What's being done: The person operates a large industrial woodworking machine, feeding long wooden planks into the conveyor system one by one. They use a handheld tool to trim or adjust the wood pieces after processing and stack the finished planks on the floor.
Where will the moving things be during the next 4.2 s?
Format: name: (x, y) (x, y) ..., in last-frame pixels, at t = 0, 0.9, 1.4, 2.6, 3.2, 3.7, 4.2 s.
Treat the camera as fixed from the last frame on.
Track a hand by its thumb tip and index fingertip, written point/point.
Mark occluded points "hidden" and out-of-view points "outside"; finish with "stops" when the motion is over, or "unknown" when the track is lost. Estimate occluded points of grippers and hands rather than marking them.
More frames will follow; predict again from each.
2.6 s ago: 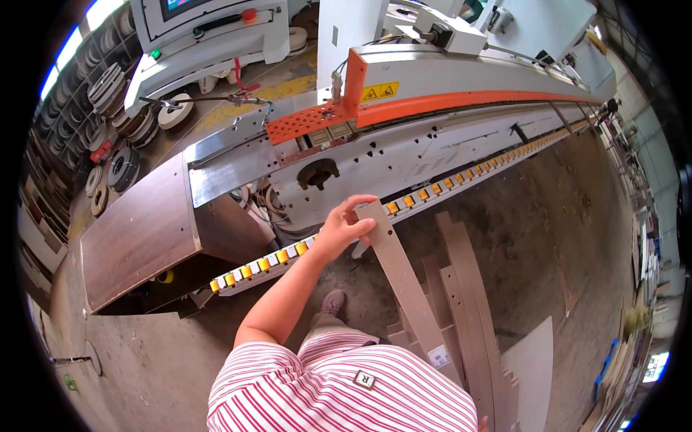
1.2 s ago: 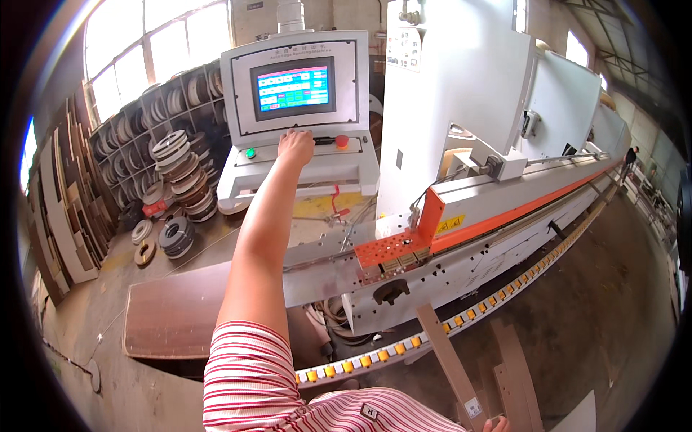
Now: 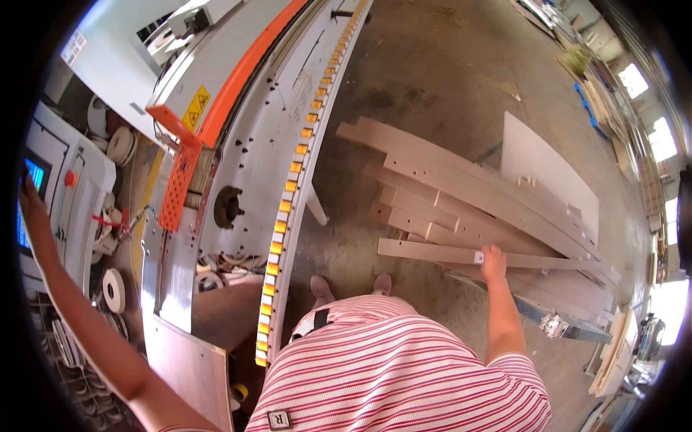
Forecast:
black utility knife: hidden (412, 237) (411, 230) (408, 234) (414, 230) (422, 198) (417, 240)
long brown plank with white label: (487, 258) (444, 258) (437, 260) (430, 263) (428, 265) (425, 268) (429, 273)
right hand: (485, 263)/(484, 253) (419, 239)/(417, 231) (428, 223)/(423, 218) (421, 220)/(414, 220) (421, 218)/(415, 217) (428, 190)/(423, 189) (425, 226)/(417, 226)

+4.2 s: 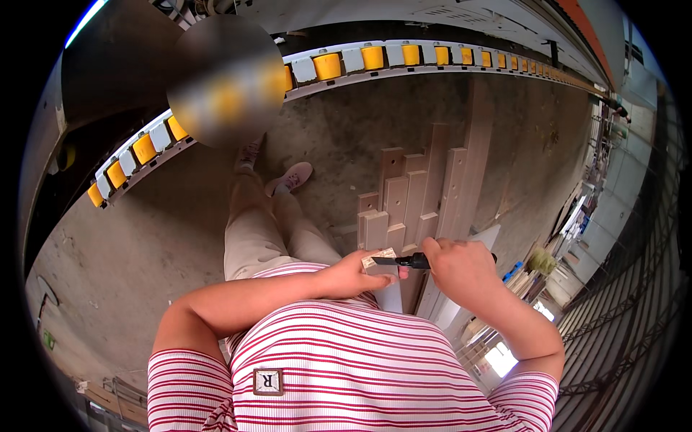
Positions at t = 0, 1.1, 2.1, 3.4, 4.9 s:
black utility knife: (419, 260) (447, 241) hidden hidden hidden
long brown plank with white label: (387, 292) (381, 280) (450, 323) (568, 378) (649, 281)
left hand: (392, 281)/(403, 273) (379, 216)/(369, 204) unknown
right hand: (441, 263)/(440, 256) (453, 220)/(442, 211) (377, 253)/(409, 234) (383, 277)/(387, 279) (462, 244)/(450, 250)

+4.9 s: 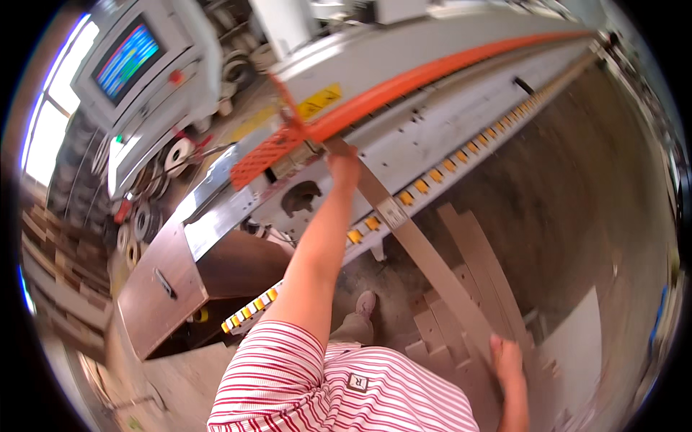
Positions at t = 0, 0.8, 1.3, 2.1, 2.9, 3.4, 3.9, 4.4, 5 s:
long brown plank with white label: (438, 270) (625, 114) stops
long brown plank with drilled holes: hidden (508, 378) (458, 374) (392, 319) (388, 305) (390, 290) (540, 321) (602, 292) (602, 292)
long plain brown plank: hidden hidden hidden hidden hidden hidden hidden (512, 355) (483, 340)
left hand: (353, 149)/(347, 149) (390, 315)/(392, 305) (394, 267)/(398, 269) (329, 177)/(316, 186) (326, 171)/(314, 181) (332, 166)/(319, 177) (356, 145)/(355, 153) (386, 286)/(388, 271) (382, 302)/(383, 297)
right hand: (492, 341)/(495, 351) (478, 344)/(488, 332) (446, 372)/(464, 358) (449, 370)/(461, 377) (450, 360)/(462, 368) (458, 353)/(468, 363) (490, 313)/(496, 316) (484, 325)/(500, 314) (482, 362)/(498, 347)

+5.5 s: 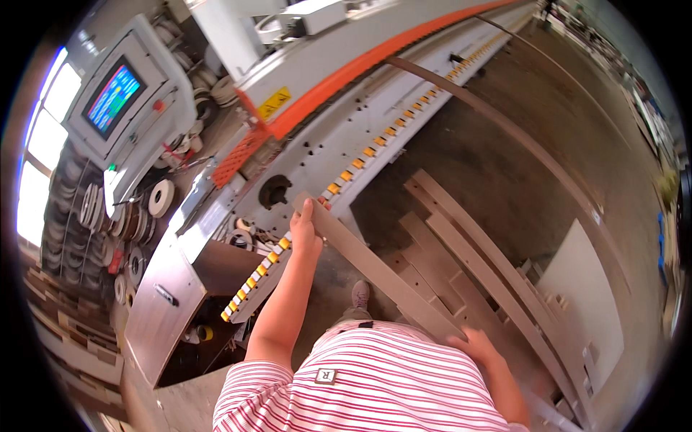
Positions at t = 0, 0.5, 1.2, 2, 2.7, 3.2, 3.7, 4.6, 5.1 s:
long plain brown plank: (416, 306) (371, 270) (359, 243) (376, 235) (519, 261) (626, 134) stops
long plain brown plank: (500, 289) (500, 289) (500, 289) (500, 289) (500, 289) (506, 290) (489, 341) (373, 266) (353, 243)
left hand: (308, 200)/(314, 200) (284, 172)/(281, 180) (286, 167)/(281, 176) (297, 155)/(290, 165) (322, 160)/(315, 154) (338, 243)/(338, 236) (324, 206)/(327, 211) (294, 173)/(280, 186) (290, 166)/(283, 177)
right hand: (449, 345)/(463, 339) (443, 339)/(461, 341) (419, 297)/(439, 297) (431, 282)/(450, 286) (471, 241)/(482, 230) (499, 292)/(508, 278) (464, 342)/(479, 324) (457, 337)/(470, 340) (430, 309)/(450, 309)

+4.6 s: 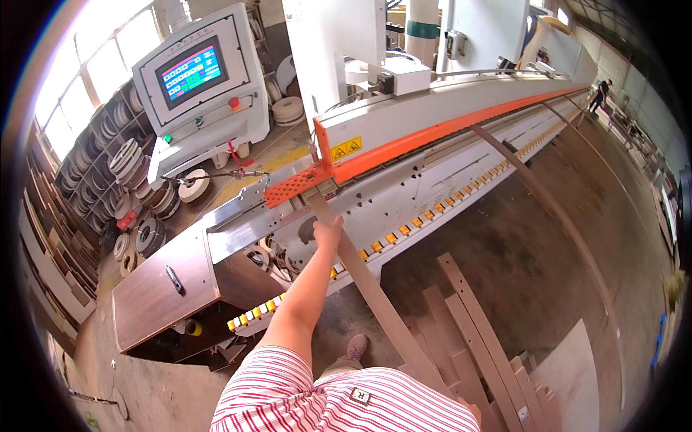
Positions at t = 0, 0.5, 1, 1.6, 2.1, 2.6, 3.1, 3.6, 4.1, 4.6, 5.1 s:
long plain brown plank: (395, 324) (390, 305) (388, 304) (391, 298) (457, 313) (581, 179) stops
shorter brown plank: (578, 411) (578, 411) (578, 411) (578, 411) (578, 411) (578, 411) (565, 426) outside (485, 371) (381, 284) (377, 262)
left hand: (341, 217)/(323, 224) (339, 209)/(328, 217) (335, 208)/(327, 215) (341, 205)/(331, 213) (352, 193)/(351, 191) (349, 242)/(344, 233) (337, 293)/(337, 286) (444, 351)/(443, 343) (356, 259)/(350, 255) (335, 212)/(337, 215) (344, 217)/(334, 221)
right hand: (446, 405)/(458, 410) (433, 375)/(449, 378) (431, 373)/(447, 374) (439, 367)/(452, 371) (468, 319)/(473, 328) (499, 355)/(507, 346) (512, 381)/(521, 372) (459, 388)/(467, 376) (471, 403)/(486, 390) (418, 373)/(431, 359) (434, 356)/(435, 366)

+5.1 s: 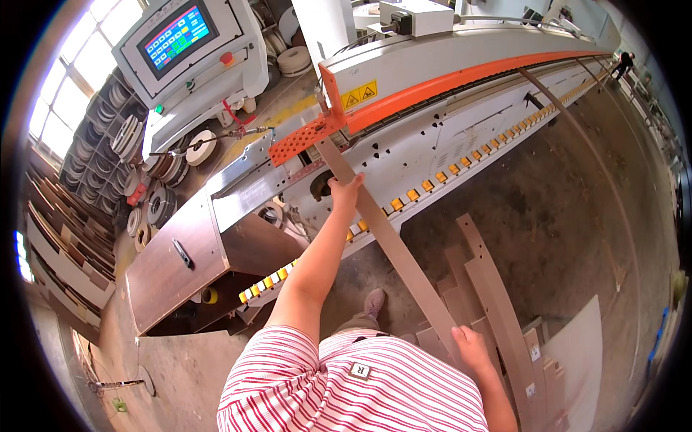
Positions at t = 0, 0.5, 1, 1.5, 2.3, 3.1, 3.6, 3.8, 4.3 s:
black utility knife: (183, 254) (183, 254) (183, 254) (183, 254) (183, 254) (182, 286) (204, 365) (216, 360) (222, 382)
shorter brown plank: (404, 262) (403, 248) (409, 246) (345, 356) (141, 405) (159, 389) (159, 380) (159, 383) (164, 394)
left hand: (358, 171)/(347, 176) (341, 160)/(348, 168) (342, 161)/(350, 167) (215, 260)/(243, 247) (181, 371)/(180, 364) (205, 374)/(201, 362) (221, 359)/(220, 350) (225, 359)/(225, 348) (230, 367)/(228, 359)
right hand: (454, 329)/(453, 338) (450, 313)/(454, 322) (456, 314)/(460, 323) (475, 350)/(474, 353) (216, 280)/(215, 271) (197, 297)/(202, 292) (228, 368)/(211, 349) (239, 374)/(238, 353) (254, 382)/(237, 373)

